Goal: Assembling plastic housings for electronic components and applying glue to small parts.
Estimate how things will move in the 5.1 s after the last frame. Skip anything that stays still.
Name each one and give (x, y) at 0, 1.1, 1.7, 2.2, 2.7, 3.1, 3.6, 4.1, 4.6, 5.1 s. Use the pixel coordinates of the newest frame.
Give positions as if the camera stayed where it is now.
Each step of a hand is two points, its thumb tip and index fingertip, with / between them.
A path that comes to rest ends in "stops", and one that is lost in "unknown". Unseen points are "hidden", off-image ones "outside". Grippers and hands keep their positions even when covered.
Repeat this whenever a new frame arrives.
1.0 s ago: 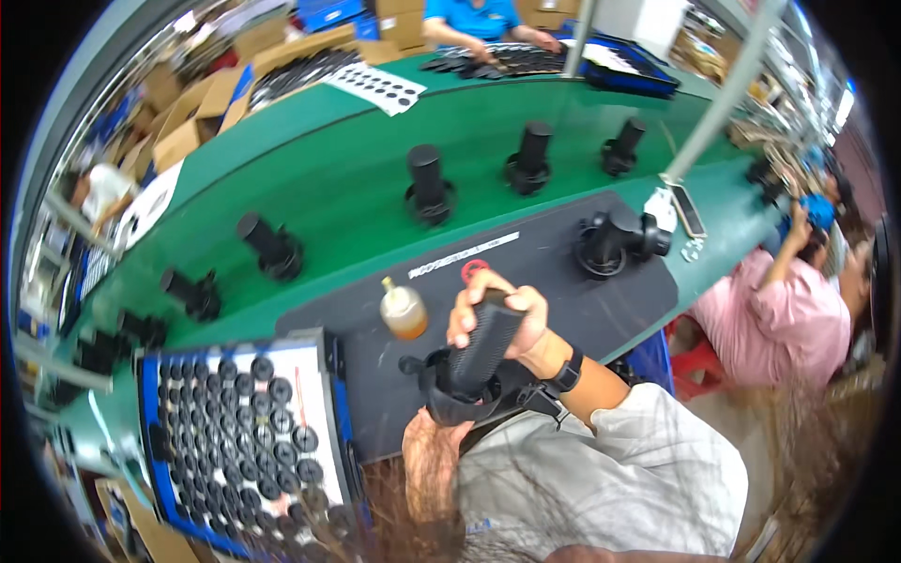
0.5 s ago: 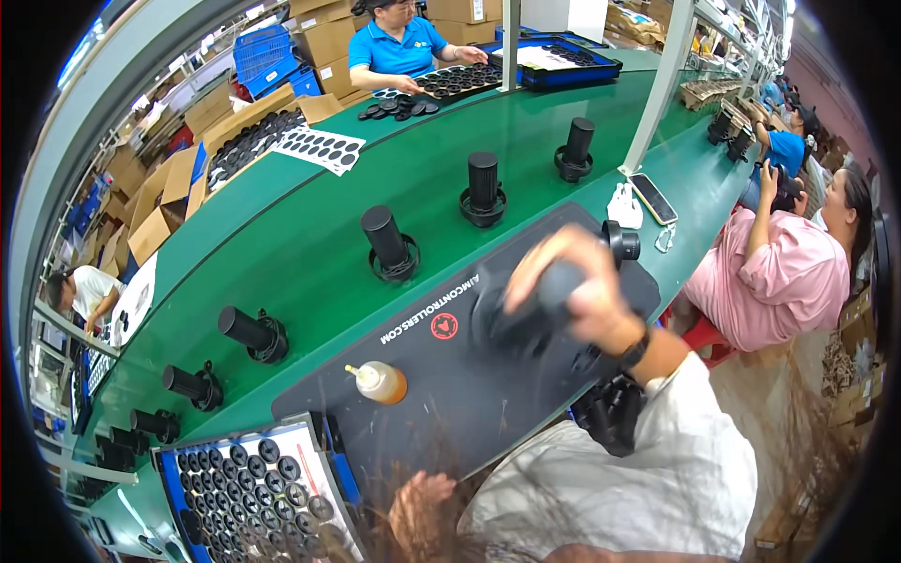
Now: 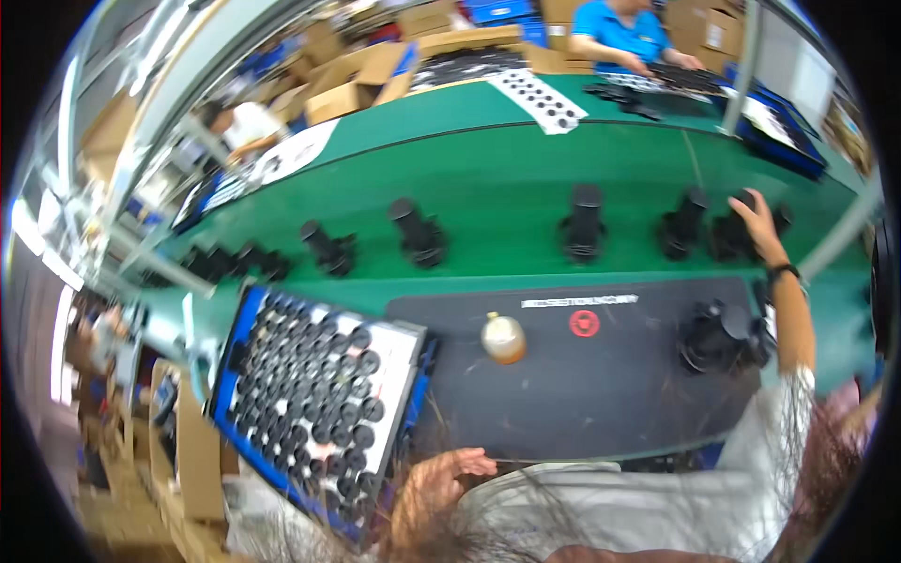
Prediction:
black cylindrical plastic housing: (683, 225) (720, 267) (542, 392) (551, 386) (552, 389) (552, 390) (597, 386) (702, 286) (707, 215) (690, 222)
black cylindrical plastic housing: (584, 222) (584, 222) (584, 222) (584, 222) (584, 222) (584, 222) (584, 222) (584, 222) (584, 222) (628, 238)
round black plastic cap: (372, 410) (332, 472) (474, 443) (484, 433) (486, 432) (492, 425) hidden hidden hidden hidden
left hand: (459, 487)/(474, 453) (354, 491)/(319, 442) (469, 452)/(469, 416) (493, 449)/(476, 409) (485, 448)/(480, 410) (492, 438)/(490, 404) (476, 430)/(496, 397) (433, 477)/(453, 452) (390, 488)/(379, 466) (370, 455)/(360, 425)
right hand: (729, 196)/(733, 184) (758, 271)/(759, 196) (616, 346)/(579, 332) (625, 348)/(582, 325) (627, 352)/(585, 327) (618, 350)/(573, 337) (669, 361)/(624, 350) (752, 299)/(735, 234) (711, 187)/(714, 167) (662, 205)/(651, 170)

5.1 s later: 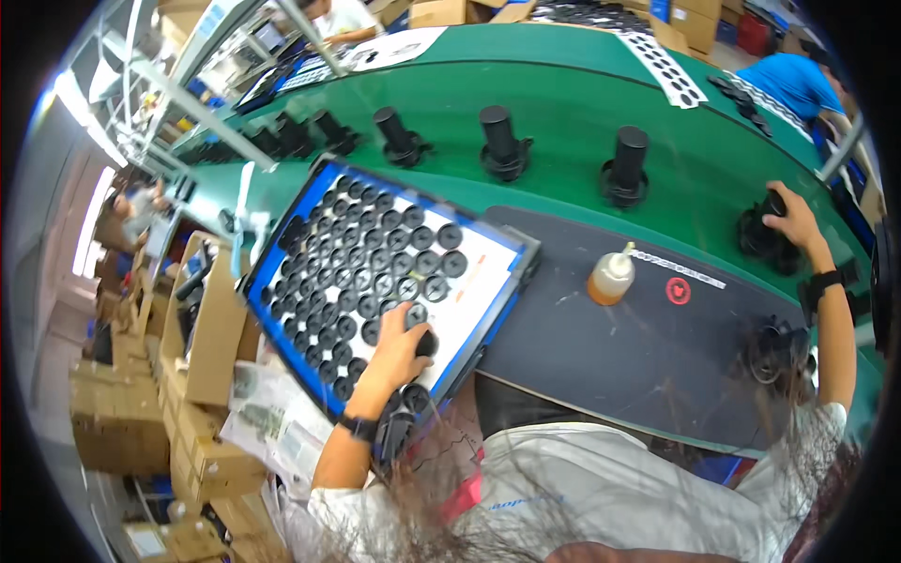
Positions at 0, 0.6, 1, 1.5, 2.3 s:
black cylindrical plastic housing: (791, 247) (776, 231) stops
black cylindrical plastic housing: (763, 228) (801, 326) (673, 346) (667, 343) (709, 336)
round black plastic cap: (424, 342) (547, 390) (594, 371) (598, 367) hidden
left hand: (428, 362)/(428, 327) (530, 379)/(550, 349) (602, 392)/(593, 337) (607, 390)/(598, 335) (584, 378)/(590, 331)
right hand: (771, 221)/(771, 185) (805, 336)/(824, 253) (737, 322)/(720, 296) (736, 328)/(721, 294) (769, 335)/(743, 303)

